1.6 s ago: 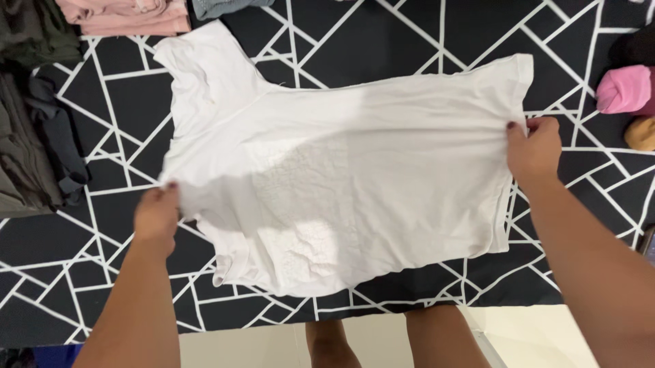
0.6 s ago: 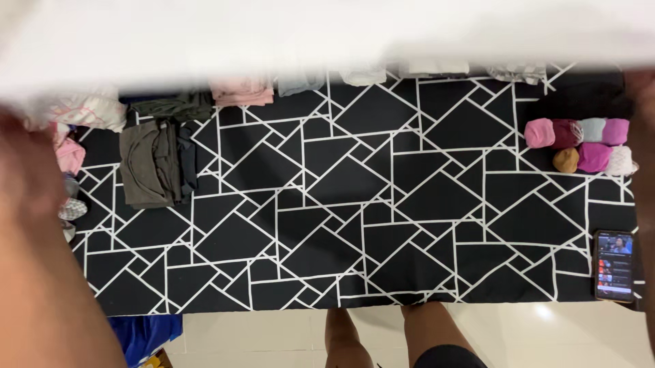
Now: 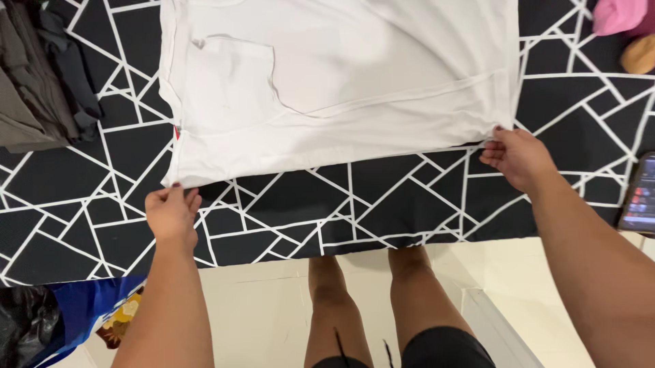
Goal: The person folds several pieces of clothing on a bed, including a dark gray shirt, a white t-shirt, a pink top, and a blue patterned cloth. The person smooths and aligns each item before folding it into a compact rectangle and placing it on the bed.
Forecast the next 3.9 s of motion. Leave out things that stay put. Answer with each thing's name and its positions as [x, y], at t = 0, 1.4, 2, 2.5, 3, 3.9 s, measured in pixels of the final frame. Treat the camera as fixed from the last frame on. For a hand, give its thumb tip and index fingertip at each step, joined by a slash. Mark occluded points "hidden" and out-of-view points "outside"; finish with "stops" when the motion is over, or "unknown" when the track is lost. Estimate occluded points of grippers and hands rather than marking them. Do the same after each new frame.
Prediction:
white t-shirt: [338, 77] [345, 121] [354, 122] [351, 123] [353, 133] [347, 140]
left hand: [173, 182]/[169, 187] [313, 175]/[318, 165] [303, 166]/[304, 159] [360, 183]/[364, 155] [248, 110]/[240, 99] [164, 104]/[164, 105]
right hand: [504, 128]/[498, 130] [497, 152]/[497, 142] [525, 135]/[527, 133] [492, 148]/[517, 122] [508, 96]/[516, 84] [549, 29]/[541, 34]

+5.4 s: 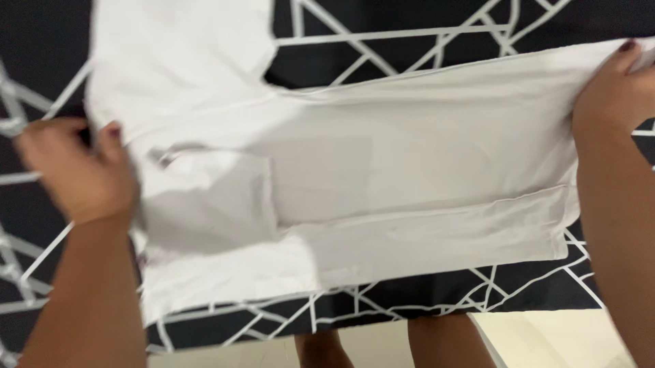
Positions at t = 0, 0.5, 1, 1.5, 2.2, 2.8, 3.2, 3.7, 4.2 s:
white t-shirt: [338, 179] [343, 188] [297, 204] [285, 218] [287, 220] [304, 212] [297, 217] [286, 224] [301, 211]
left hand: [100, 126]/[74, 126] [192, 284]/[170, 285] [177, 325]/[168, 317] [190, 319]/[193, 314] [187, 283]/[214, 278] [175, 266]/[218, 265] [177, 263]/[213, 267] [176, 263]/[212, 268] [171, 263]/[207, 267]
right hand: [635, 45]/[634, 58] [257, 210]/[241, 187] [244, 209]/[220, 178] [207, 198]/[202, 177] [213, 197]/[218, 183] [213, 182]/[229, 173] [211, 187]/[217, 182] [203, 176]/[198, 171] [244, 195]/[251, 173]

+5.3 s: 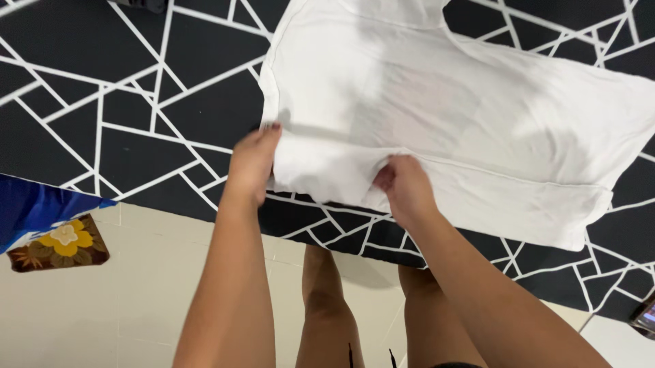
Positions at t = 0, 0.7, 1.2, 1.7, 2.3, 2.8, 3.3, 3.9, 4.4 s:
white t-shirt: [435, 128] [447, 132] [444, 132] [432, 130] [432, 132] [459, 132] [455, 120] [451, 147] [437, 152]
left hand: [286, 130]/[294, 137] [296, 178]/[277, 115] [268, 196]/[255, 188] [263, 191]/[264, 197] [252, 182]/[237, 179] [286, 67]/[270, 50] [283, 41]/[279, 44] [269, 33]/[278, 37] [409, 147]/[413, 134]
right hand: [389, 158]/[376, 159] [376, 178]/[393, 152] [332, 181]/[326, 148] [331, 178]/[325, 146] [324, 183]/[322, 145] [413, 49]/[435, 2] outside [384, 183]/[370, 162] [591, 125]/[590, 106]

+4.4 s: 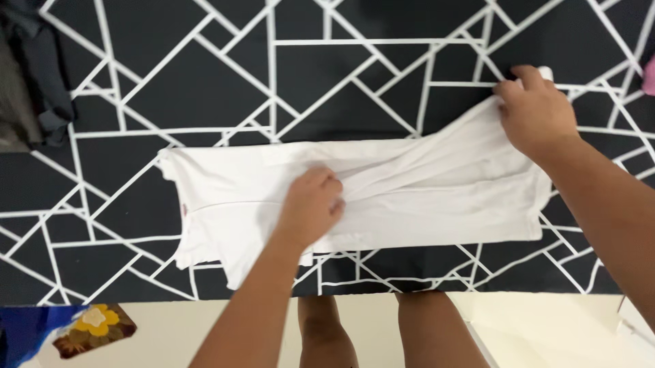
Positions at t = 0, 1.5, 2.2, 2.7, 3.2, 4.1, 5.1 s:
white t-shirt: [363, 194] [385, 193] [384, 184] [378, 194] [370, 200] [372, 204] [380, 190]
left hand: [332, 202]/[330, 189] [285, 181]/[266, 155] [321, 181]/[315, 149] [236, 188]/[221, 160] [206, 199]/[193, 169] [221, 208]/[204, 187] [307, 196]/[290, 165]
right hand: [506, 109]/[496, 92] [572, 131]/[573, 136] [503, 153]/[529, 125] [384, 219]/[365, 196] [335, 264]/[320, 258] [307, 179]/[314, 143] [522, 175]/[559, 169]

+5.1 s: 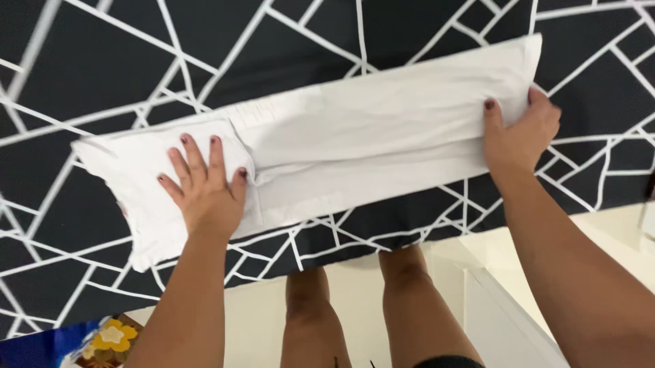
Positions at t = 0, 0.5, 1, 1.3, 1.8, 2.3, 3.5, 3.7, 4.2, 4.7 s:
white t-shirt: [327, 153] [265, 177] [225, 188] [240, 178] [249, 176] [232, 183] [231, 180] [224, 191] [234, 193] [185, 226]
left hand: [245, 175]/[219, 142] [135, 191]/[185, 171] [144, 218]/[128, 190] [168, 233]/[160, 244] [157, 248]/[156, 265] [155, 207]/[142, 195] [82, 148]/[90, 163] [141, 177]/[126, 167] [276, 218]/[256, 179] [150, 239]/[169, 215]
right hand: [492, 107]/[535, 92] [248, 229]/[263, 172] [296, 188]/[295, 147] [299, 179]/[304, 136] [303, 191]/[305, 145] [321, 183]/[307, 150] [284, 100]/[286, 96] [264, 140]/[245, 114] [324, 160]/[342, 124] [190, 291]/[174, 235]

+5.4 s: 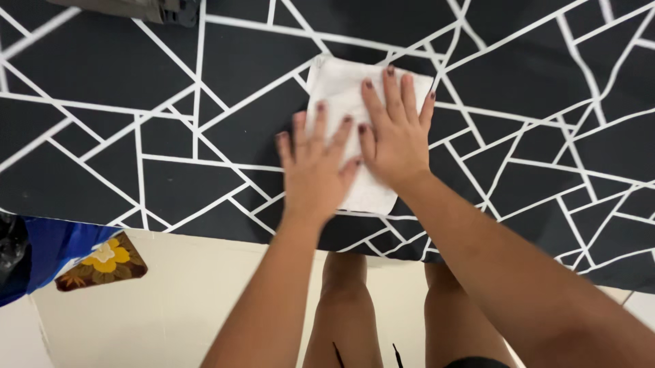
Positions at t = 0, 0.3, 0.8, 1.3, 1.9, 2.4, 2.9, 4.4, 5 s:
white t-shirt: [358, 136] [357, 131] [311, 114] [139, 205] [181, 133] [146, 147] outside outside hidden
left hand: [356, 159]/[351, 113] [351, 158]/[340, 113] [318, 129]/[310, 105] outside/[56, 169] [159, 198]/[146, 174] [108, 231]/[109, 221] outside unknown
right hand: [364, 129]/[368, 86] [360, 122]/[364, 76] [339, 104]/[336, 92] [164, 300]/[148, 292] [221, 189]/[197, 133] [210, 231]/[179, 156] outside outside outside

